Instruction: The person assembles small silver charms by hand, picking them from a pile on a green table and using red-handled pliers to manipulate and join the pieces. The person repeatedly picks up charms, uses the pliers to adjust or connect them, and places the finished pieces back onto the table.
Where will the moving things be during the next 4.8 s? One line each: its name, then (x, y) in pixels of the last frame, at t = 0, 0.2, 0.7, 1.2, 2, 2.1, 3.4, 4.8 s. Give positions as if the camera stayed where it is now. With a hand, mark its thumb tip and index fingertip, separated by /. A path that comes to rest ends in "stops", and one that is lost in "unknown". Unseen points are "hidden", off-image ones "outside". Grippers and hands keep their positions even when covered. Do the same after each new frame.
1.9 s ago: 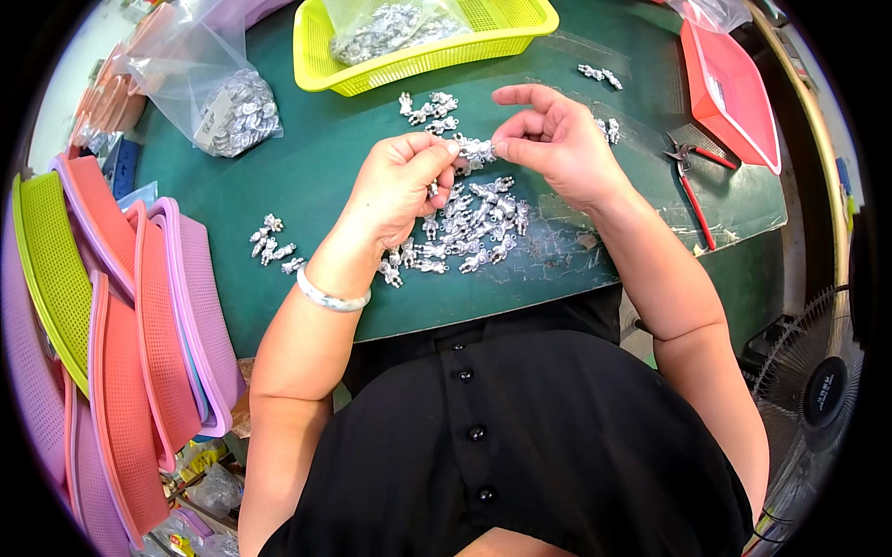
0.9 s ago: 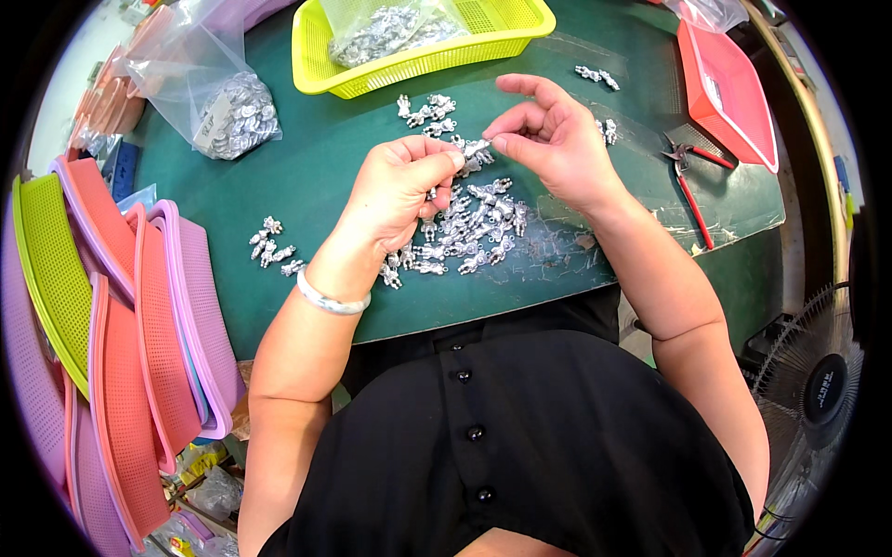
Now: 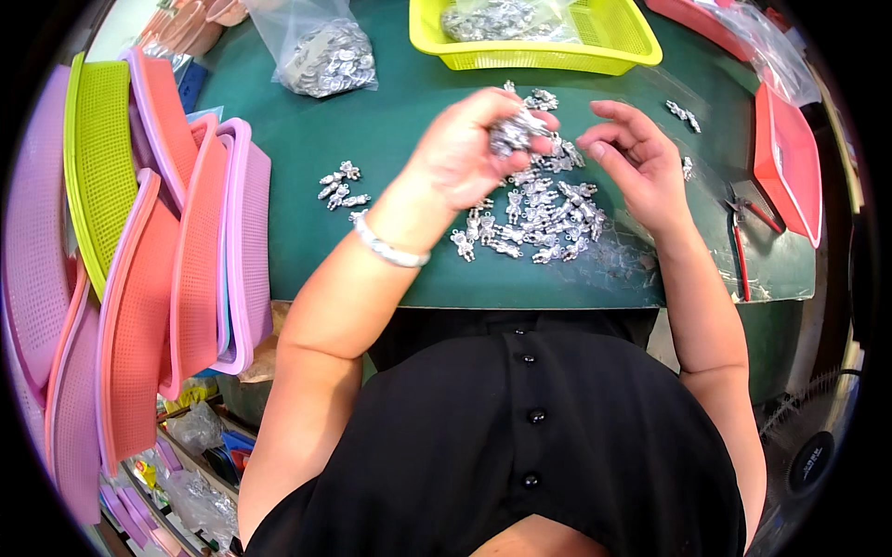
handful of silver charms: (513, 134) (420, 135) (380, 161) (346, 185) stops
silver bear charm: hidden hidden (573, 147) (564, 150) (561, 155) (561, 155) (501, 156) hidden
left hand: (514, 102)/(524, 106) (422, 100)/(431, 99) (366, 175)/(371, 164) (547, 147)/(550, 147) (549, 147)/(551, 153) (548, 147)/(551, 153) (514, 124)/(525, 126) (544, 160)/(550, 170)
right hand: (595, 146)/(594, 108) (595, 146)/(589, 114) (593, 155)/(590, 120) (587, 161)/(581, 119) (585, 160)/(570, 128) (585, 160)/(571, 127) (577, 169)/(567, 126) (593, 159)/(587, 110)

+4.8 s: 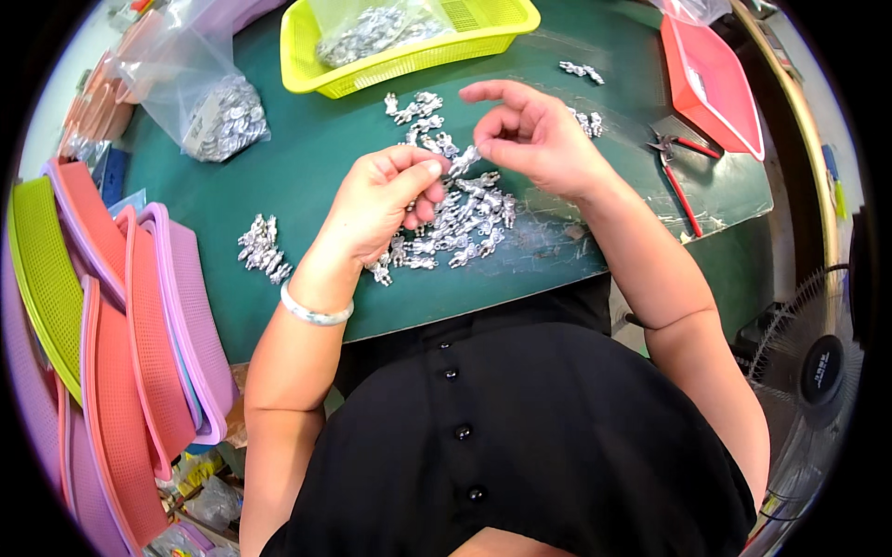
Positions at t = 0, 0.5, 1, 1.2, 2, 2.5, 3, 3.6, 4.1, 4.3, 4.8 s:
silver bear charm: (464, 162) (519, 138) (568, 119) stops
silver bear charm: hidden hidden hidden hidden (434, 154) (435, 154) (436, 156) (435, 161) (375, 175) hidden hidden
left hand: (436, 163)/(446, 171) (399, 143)/(414, 145) (403, 146)/(417, 147) (405, 147)/(416, 147) (413, 149)/(425, 157) (414, 150)/(426, 159) (427, 168)/(432, 148) (419, 167)/(436, 150) (379, 137)/(394, 128) (397, 144)/(404, 136) (414, 150)/(420, 155)
right hand: (486, 146)/(470, 99) (537, 128)/(520, 89) (472, 142)/(443, 105) (465, 149)/(438, 104) (457, 151)/(436, 103) (456, 156)/(440, 102) (458, 152)/(443, 91) (458, 148)/(442, 93) (453, 155)/(427, 111) (452, 146)/(436, 101) (454, 145)/(435, 102)

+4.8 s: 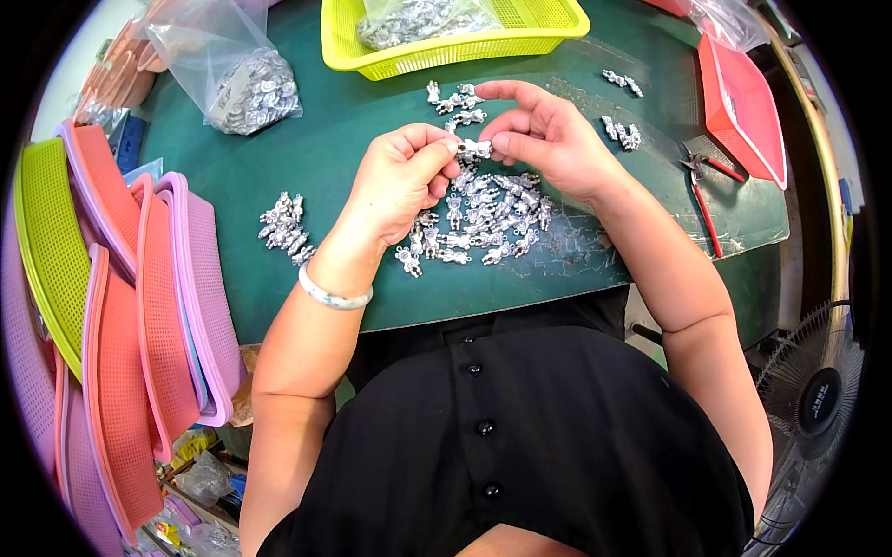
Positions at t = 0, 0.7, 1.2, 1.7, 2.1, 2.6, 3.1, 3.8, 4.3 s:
red-handled pliers: (704, 181) (704, 181) (704, 181) (704, 181) (706, 184) (687, 179) (529, 156) (530, 157) (534, 165)
silver bear charm: (475, 148) (477, 147) (474, 145) (466, 149) (478, 148) (467, 139) (457, 133) (460, 138) (461, 142)
left hand: (456, 141)/(460, 147) (459, 146)/(459, 144) (470, 150)/(458, 133) (464, 155)/(466, 152) (483, 153)/(496, 137) (471, 144)/(480, 132) (463, 142)/(469, 121) (463, 148)/(467, 126) (464, 155)/(467, 137)
right hand: (496, 141)/(479, 95) (497, 145)/(484, 88) (496, 141)/(484, 88) (588, 145)/(588, 108) (702, 206)/(721, 159) (681, 190)/(684, 155) (555, 183)/(560, 133) (551, 187)/(560, 153) (559, 190)/(564, 166)

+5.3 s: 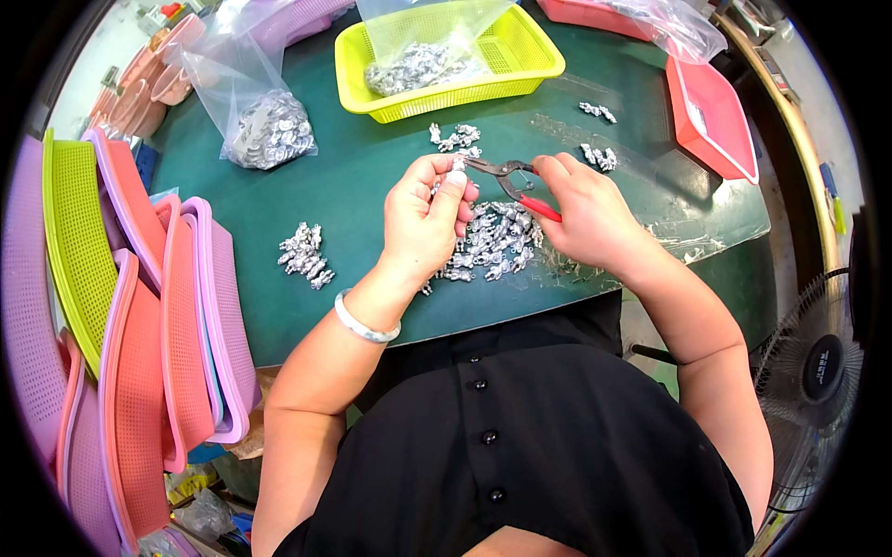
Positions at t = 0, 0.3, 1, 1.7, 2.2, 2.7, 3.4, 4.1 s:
red-handled pliers: (520, 184) (524, 180) (535, 196) (538, 201) (543, 207) (543, 213) (547, 213) (550, 220)
silver bear charm: (459, 167) (465, 166) (470, 167) (477, 185) (478, 192) (487, 207) (489, 210) (494, 225)
left hand: (461, 174)/(466, 164) (460, 169)/(474, 163) (472, 182)/(481, 168) (482, 196)/(491, 179) (480, 196)/(492, 186) (494, 215)/(489, 207) (491, 215)/(497, 213) (490, 230)/(501, 217)
right hand: (544, 209)/(541, 170) (549, 199)/(548, 171) (538, 226)/(535, 201) (544, 232)/(537, 202) (545, 237)/(538, 208) (551, 245)/(544, 214) (561, 238)/(551, 204) (580, 232)/(561, 209)

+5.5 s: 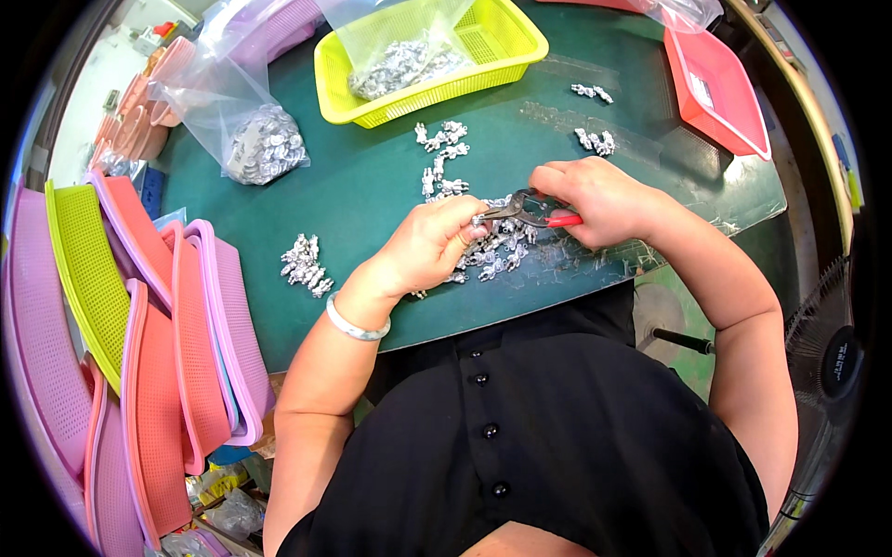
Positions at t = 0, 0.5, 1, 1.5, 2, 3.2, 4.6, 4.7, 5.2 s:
red-handled pliers: (532, 209) (533, 217) (532, 209) (534, 182) (522, 193) (528, 180) (508, 183) (508, 182) (619, 149)
silver bear charm: (477, 220) (477, 223) (474, 216) (464, 196) (462, 191) (460, 184) (451, 182) (452, 182) (437, 165)
left hand: (475, 229)/(487, 219) (468, 229)/(483, 218) (473, 219)/(483, 209) (473, 207)/(479, 212) (472, 202)/(484, 199) (470, 195)/(478, 205) (462, 191)/(474, 199) (463, 191)/(474, 200) (449, 178)/(468, 171)
right hand: (567, 219)/(548, 194) (576, 225)/(553, 201) (568, 212)/(551, 190) (559, 205)/(546, 184) (546, 212)/(542, 195) (548, 203)/(537, 181) (546, 195)/(529, 177) (545, 194)/(529, 175) (614, 177)/(617, 137)

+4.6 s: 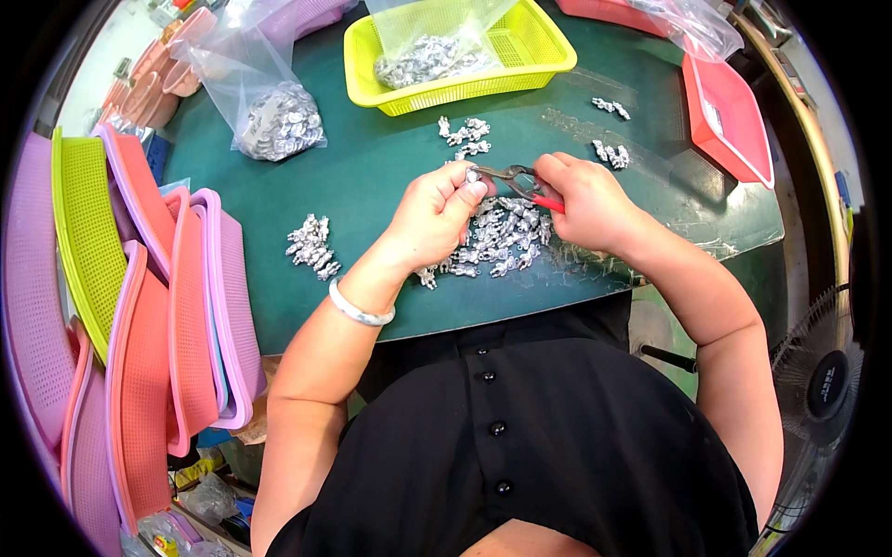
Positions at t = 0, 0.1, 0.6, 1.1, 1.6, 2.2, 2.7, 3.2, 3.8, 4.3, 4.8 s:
red-handled pliers: (527, 184) (528, 183) (635, 163) (692, 190) (687, 181) stops
silver bear charm: (472, 177) (473, 177) (462, 158) (467, 162) (467, 157) (461, 157) (465, 165) (468, 167) (469, 158) stops
left hand: (483, 187)/(492, 196) (484, 186)/(493, 196) (474, 171)/(492, 168) (463, 178)/(491, 152) (462, 169)/(484, 146) (461, 163)/(474, 136) (458, 171)/(487, 150) (458, 173)/(488, 154) (461, 166)/(464, 139) (460, 169)/(463, 140) (454, 161)/(471, 143)
right hand: (560, 200)/(546, 181) (560, 199)/(547, 179) (627, 189)/(633, 152) (680, 192)/(708, 168) (582, 148)/(571, 122) (469, 140)/(451, 128) (477, 141)/(459, 132) (477, 145)/(460, 133) (482, 150)/(458, 127) stops

